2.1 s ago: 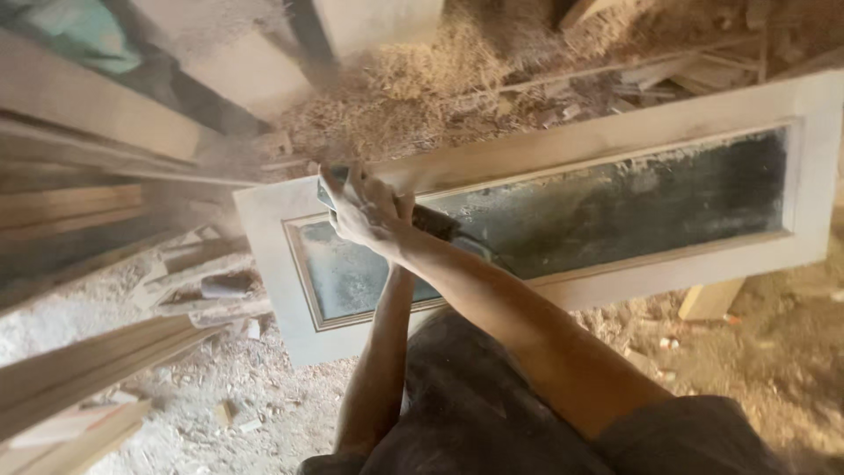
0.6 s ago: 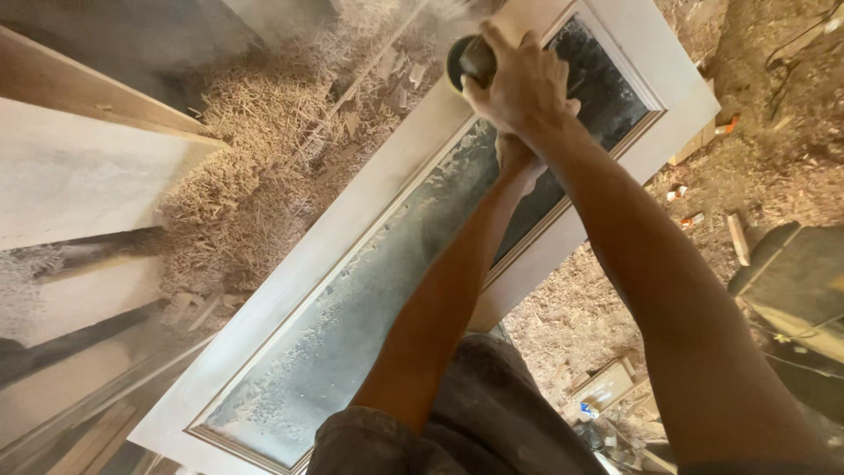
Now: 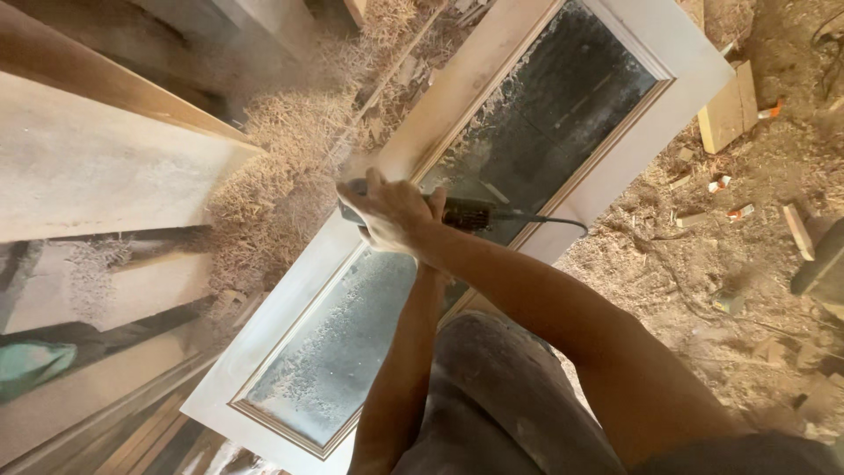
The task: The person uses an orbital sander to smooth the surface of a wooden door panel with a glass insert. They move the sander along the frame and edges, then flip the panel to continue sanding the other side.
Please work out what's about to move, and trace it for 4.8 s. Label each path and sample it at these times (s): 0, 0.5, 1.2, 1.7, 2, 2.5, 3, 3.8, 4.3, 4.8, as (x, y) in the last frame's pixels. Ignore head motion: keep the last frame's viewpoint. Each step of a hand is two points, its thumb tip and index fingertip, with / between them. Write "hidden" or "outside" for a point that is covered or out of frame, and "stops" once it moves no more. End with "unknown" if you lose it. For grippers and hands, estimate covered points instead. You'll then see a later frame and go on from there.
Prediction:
green corded disc sander: (415, 210) (511, 119) (569, 34) (591, 10) (567, 54) (427, 188) (550, 77) outside (555, 40) (636, 24)
left hand: (439, 188)/(453, 193) (550, 111)/(546, 125) (592, 45)/(588, 49) (607, 32)/(604, 34) (596, 57)/(587, 59) (454, 173)/(462, 178) (582, 77)/(571, 79) (627, 20)/(615, 22) (570, 36)/(569, 36) (642, 45)/(634, 46)
right hand: (373, 227)/(341, 182) (464, 127)/(459, 70) (530, 27)/outside outside (517, 50)/outside (394, 201)/(359, 173) (501, 81)/(498, 19) outside (509, 29)/outside outside

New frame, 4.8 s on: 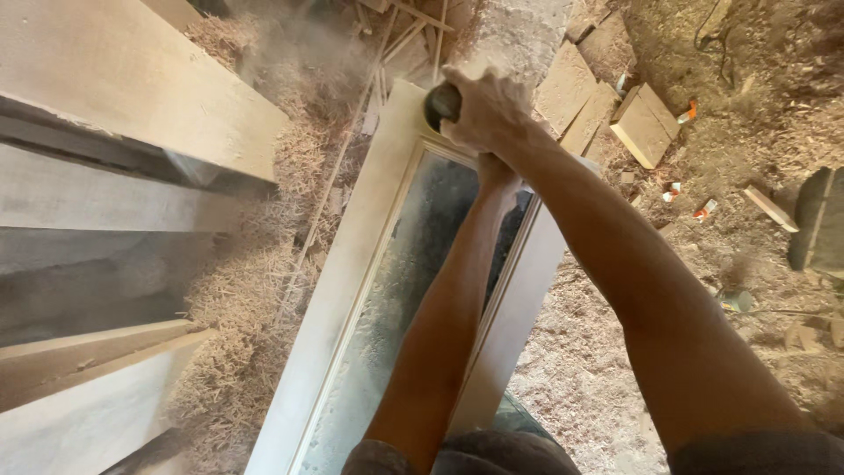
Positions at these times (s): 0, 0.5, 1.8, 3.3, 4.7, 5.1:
green corded disc sander: (501, 131) (496, 313) outside (410, 110) (414, 167) (414, 167)
wooden door panel with glass insert: (396, 336) (396, 336) (396, 336) (396, 336) (396, 336) (333, 469)
left hand: (523, 137)/(518, 134) (528, 321)/(511, 294) outside (548, 430)/(547, 434) outside outside
right hand: (446, 130)/(443, 79) (461, 310)/(496, 256) outside (440, 147)/(424, 69) (472, 330)/(446, 317) (431, 356)/(442, 285)

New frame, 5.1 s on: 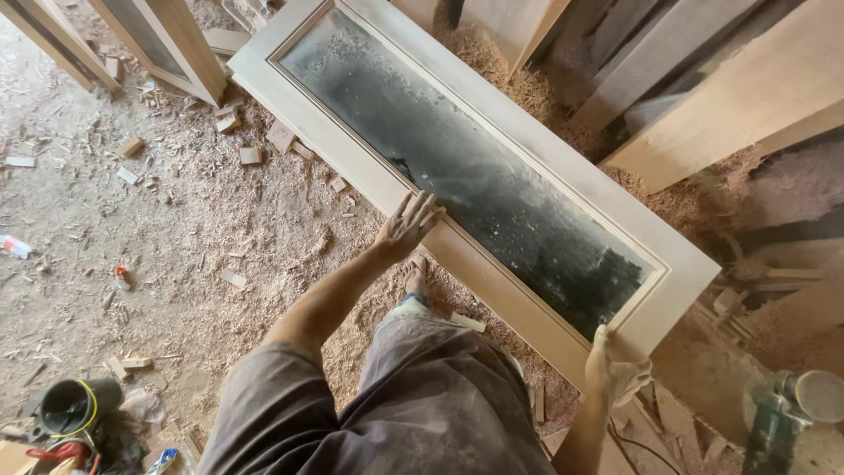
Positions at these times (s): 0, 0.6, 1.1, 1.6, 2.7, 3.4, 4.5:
wooden door panel with glass insert: (455, 165) (437, 149) (433, 169) (424, 172) (440, 123) (475, 162) (466, 167)
left hand: (416, 226)/(444, 206) (417, 215)/(440, 199) (397, 234)/(425, 217) (370, 217)/(389, 204) (397, 178)/(405, 185) (360, 175)/(368, 182) (408, 174)/(383, 193)
right hand: (600, 329)/(650, 361) (603, 313)/(643, 342) (595, 326)/(638, 355) (644, 321)/(680, 324) (776, 250)/(800, 230) (757, 219)/(768, 211) (742, 342)/(754, 355)

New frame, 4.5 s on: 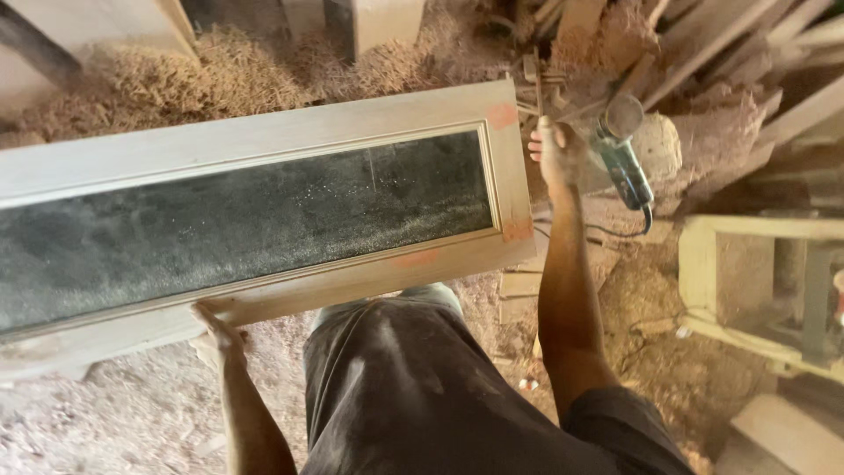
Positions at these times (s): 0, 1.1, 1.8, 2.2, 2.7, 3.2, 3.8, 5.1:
green corded disc sander: (622, 161) (622, 161) (545, 162) (506, 249) (429, 334) (474, 284) (488, 242) (437, 243)
wooden door panel with glass insert: (244, 227) (318, 256) (235, 307) stops
left hand: (193, 305)/(201, 331) (215, 345)/(217, 382) (411, 340)/(401, 344) (451, 361)/(430, 344) (488, 402)/(440, 381) (500, 382)/(459, 356) (469, 339)/(462, 322) (327, 309)/(331, 323)
right hand: (529, 146)/(545, 142) (513, 199)/(535, 186) (537, 189)/(570, 160) (502, 280)/(486, 263) (421, 374)/(410, 353) (482, 249)/(465, 271) (470, 229)/(464, 216) (418, 296)/(394, 273)

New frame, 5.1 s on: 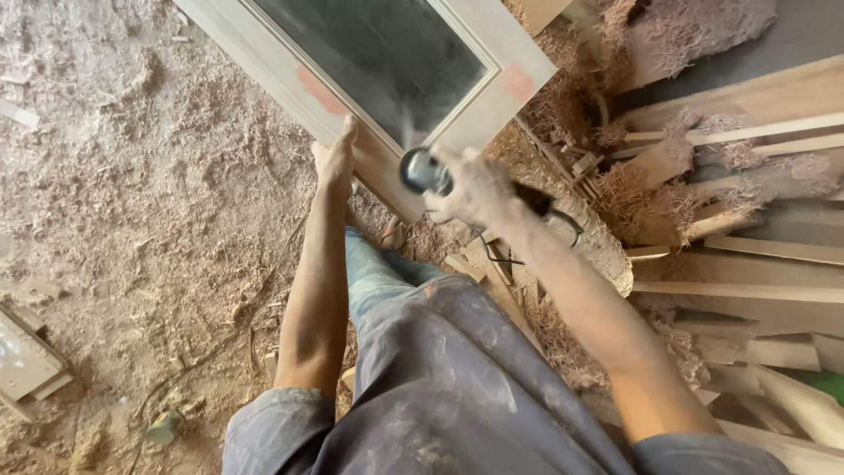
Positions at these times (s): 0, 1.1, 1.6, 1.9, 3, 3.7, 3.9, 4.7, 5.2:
green corded disc sander: (475, 185) (550, 95) (481, 159) (502, 143) (502, 161) (592, 87) (600, 65) (537, 76) (478, 185)
left hand: (353, 122)/(330, 140) (356, 104)/(324, 121) (360, 84)/(327, 114) (361, 86)/(326, 109) (368, 67)/(333, 98) (380, 63)/(338, 91) (382, 60)/(337, 87) (369, 58)/(332, 82) (360, 78)/(331, 96)
right hand: (435, 194)/(438, 160) (509, 102)/(524, 62) (443, 173)/(442, 132) (463, 146)/(472, 106) (445, 169)/(470, 129) (555, 78)/(586, 40) (563, 54)/(594, 18) (502, 71)/(525, 23) (425, 170)/(452, 137)

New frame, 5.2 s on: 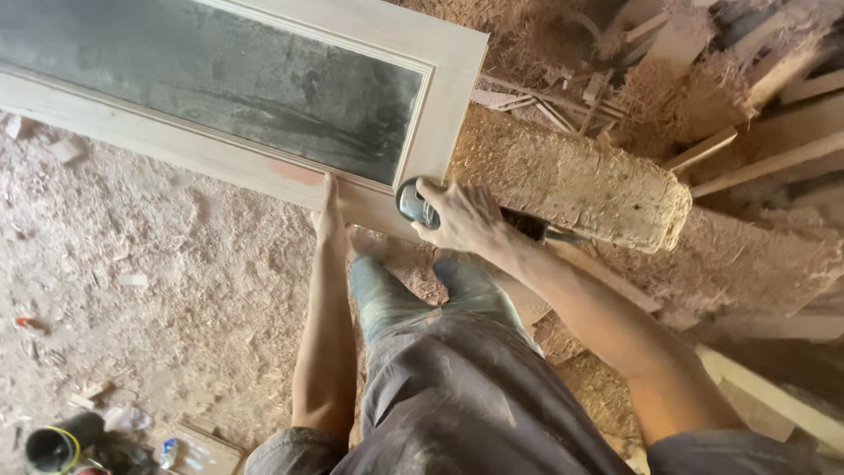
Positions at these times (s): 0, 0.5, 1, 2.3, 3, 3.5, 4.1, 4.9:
green corded disc sander: (470, 215) (463, 268) (489, 266) (461, 266) (531, 302) (532, 315) (439, 286) (387, 266)
left hand: (329, 178)/(322, 199) (424, 285)/(420, 271) (523, 291)/(513, 268) (483, 272)/(488, 271) (543, 310)/(538, 303) (558, 327)/(553, 319) (460, 306)/(455, 295) (427, 284)/(424, 274)
right hand: (419, 226)/(425, 183) (415, 254)/(439, 217) (459, 243)/(484, 218) (429, 241)/(457, 213) (515, 271)/(547, 261) (512, 290)/(555, 269) (406, 266)/(440, 230) (348, 250)/(364, 211)

